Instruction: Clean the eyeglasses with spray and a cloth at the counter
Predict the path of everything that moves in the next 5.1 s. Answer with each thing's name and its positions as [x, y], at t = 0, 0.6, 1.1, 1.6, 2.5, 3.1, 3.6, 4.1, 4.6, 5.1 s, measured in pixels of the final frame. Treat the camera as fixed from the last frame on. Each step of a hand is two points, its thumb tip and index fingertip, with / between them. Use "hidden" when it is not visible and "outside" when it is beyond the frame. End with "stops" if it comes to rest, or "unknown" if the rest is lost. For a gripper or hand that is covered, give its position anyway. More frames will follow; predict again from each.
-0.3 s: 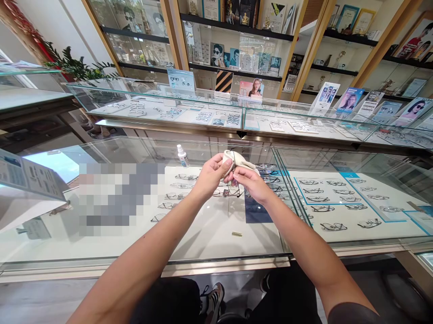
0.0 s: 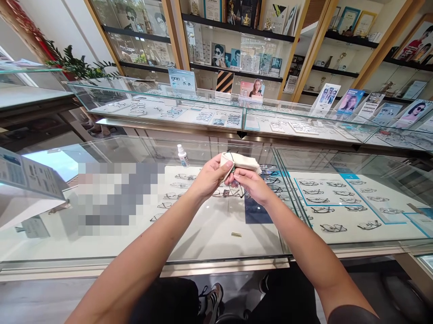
cream cleaning cloth: [239, 163] [235, 169] [231, 164] [230, 168] [230, 167] [230, 169] [231, 167] [232, 166] [229, 171] [233, 166]
left hand: [235, 162]/[235, 164] [230, 158]/[231, 170] [236, 169]/[234, 161] [228, 157]/[231, 167] [227, 157]/[230, 167] [234, 163]/[230, 169] [237, 168]/[234, 166] [234, 167]/[234, 167] [230, 158]/[230, 172] [237, 169]/[236, 164]

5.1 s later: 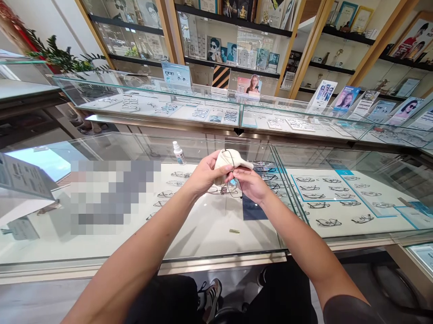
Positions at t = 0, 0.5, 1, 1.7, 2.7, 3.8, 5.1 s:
thin dark-framed eyeglasses: [231, 172] [228, 170] [244, 157] [227, 138] [232, 115] [241, 109] [242, 105]
cream cleaning cloth: [229, 163] [228, 166] [226, 160] [227, 164] [233, 148] [234, 142] [238, 140]
left hand: [233, 166]/[233, 161] [231, 160]/[228, 164] [218, 148]/[228, 154] [223, 146]/[230, 159] [236, 129]/[236, 156] [236, 115]/[242, 124] [240, 115]/[238, 140]
right hand: [232, 172]/[230, 179] [227, 177]/[226, 181] [248, 159]/[244, 165] [227, 141]/[222, 147] [234, 119]/[229, 128] [238, 110]/[231, 119] [240, 110]/[232, 116]

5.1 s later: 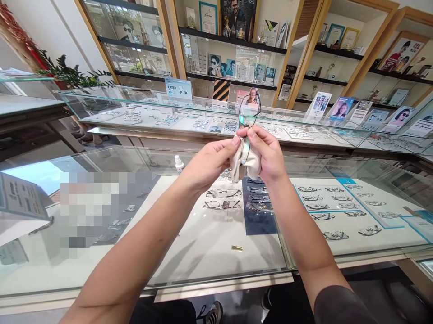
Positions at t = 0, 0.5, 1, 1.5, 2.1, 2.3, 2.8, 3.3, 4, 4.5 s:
left hand: [247, 137]/[244, 158] [251, 143]/[245, 155] [254, 148]/[246, 148] [254, 148]/[242, 145] [255, 152]/[245, 153] [254, 150]/[242, 154] [246, 138]/[240, 151] [247, 147]/[244, 154] [243, 140]/[237, 154] [252, 156]/[247, 148]
right hand: [246, 131]/[238, 135] [242, 134]/[233, 137] [252, 126]/[244, 130] [254, 124]/[245, 128] [250, 126]/[242, 130] [245, 127]/[237, 133] [242, 132]/[232, 138] [247, 128]/[239, 134] [243, 132]/[236, 136] [245, 130]/[239, 135]

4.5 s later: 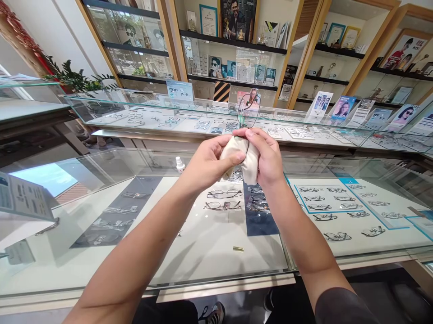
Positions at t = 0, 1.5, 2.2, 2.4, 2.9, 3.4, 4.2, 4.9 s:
thin dark-framed eyeglasses: [246, 126] [241, 128] [238, 127] [244, 128] [247, 127] [245, 149] [242, 170] [263, 182]
cream cleaning cloth: [242, 157] [238, 164] [237, 162] [239, 157] [238, 158] [233, 179] [227, 191] [165, 225]
left hand: [252, 157]/[247, 149] [239, 139]/[241, 146] [236, 137]/[235, 153] [243, 146]/[239, 151] [239, 139]/[239, 145] [241, 156]/[235, 169] [230, 193]/[240, 178] [178, 199]/[165, 205]
right hand: [245, 131]/[239, 136] [239, 132]/[232, 137] [237, 134]/[230, 137] [241, 132]/[237, 135] [242, 132]/[238, 135] [241, 153]/[237, 153] [241, 172]/[234, 173] [262, 174]/[263, 181]

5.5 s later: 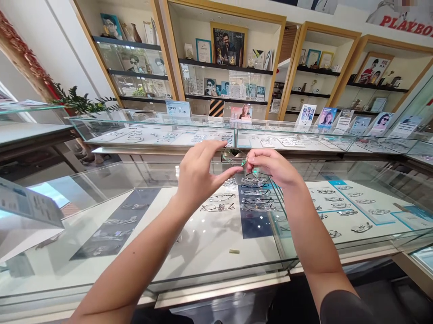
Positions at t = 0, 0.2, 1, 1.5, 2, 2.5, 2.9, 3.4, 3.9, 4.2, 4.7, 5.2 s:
thin dark-framed eyeglasses: [244, 162] [241, 154] [222, 137] [225, 137] stops
left hand: [243, 169]/[230, 145] [239, 160]/[226, 138] [214, 145]/[199, 133] [211, 144]/[202, 133] [216, 146]/[207, 135] [217, 147]/[210, 137] [218, 147]/[211, 138] [218, 147]/[211, 137] [217, 146]/[211, 137] [216, 146]/[210, 137] [213, 145]/[207, 135] [211, 144]/[208, 136]
right hand: [246, 159]/[251, 168] [248, 150]/[248, 157] [241, 145]/[244, 134] [244, 145]/[248, 135] [247, 147]/[249, 138] [248, 147]/[249, 140] [248, 148]/[248, 140] [248, 149]/[250, 141] [248, 148]/[251, 140] [249, 148]/[251, 139] [248, 148]/[248, 141] [249, 146]/[247, 140]

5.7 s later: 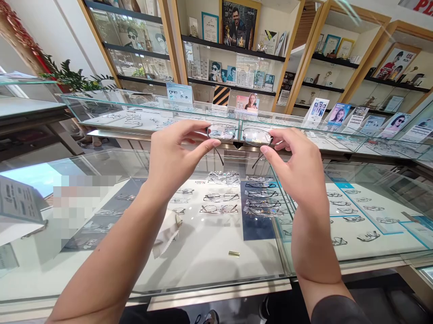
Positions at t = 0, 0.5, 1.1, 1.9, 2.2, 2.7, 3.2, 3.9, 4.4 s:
thin dark-framed eyeglasses: [239, 135] [240, 139] [240, 140] [235, 128] [234, 129] [229, 136] [232, 145] [234, 142] [230, 140]
left hand: [219, 141]/[214, 130] [225, 147]/[217, 135] [229, 150]/[221, 136] [214, 137]/[204, 114] [218, 139]/[207, 111] [222, 140]/[206, 115] [235, 157]/[227, 128] [226, 147]/[217, 125] [238, 155]/[233, 157]
right hand: [267, 148]/[264, 137] [269, 149]/[265, 138] [269, 151]/[265, 140] [272, 134]/[264, 130] [268, 133]/[257, 127] [259, 144]/[247, 135] [244, 154]/[241, 159] [238, 150]/[239, 153] [234, 152]/[231, 153]

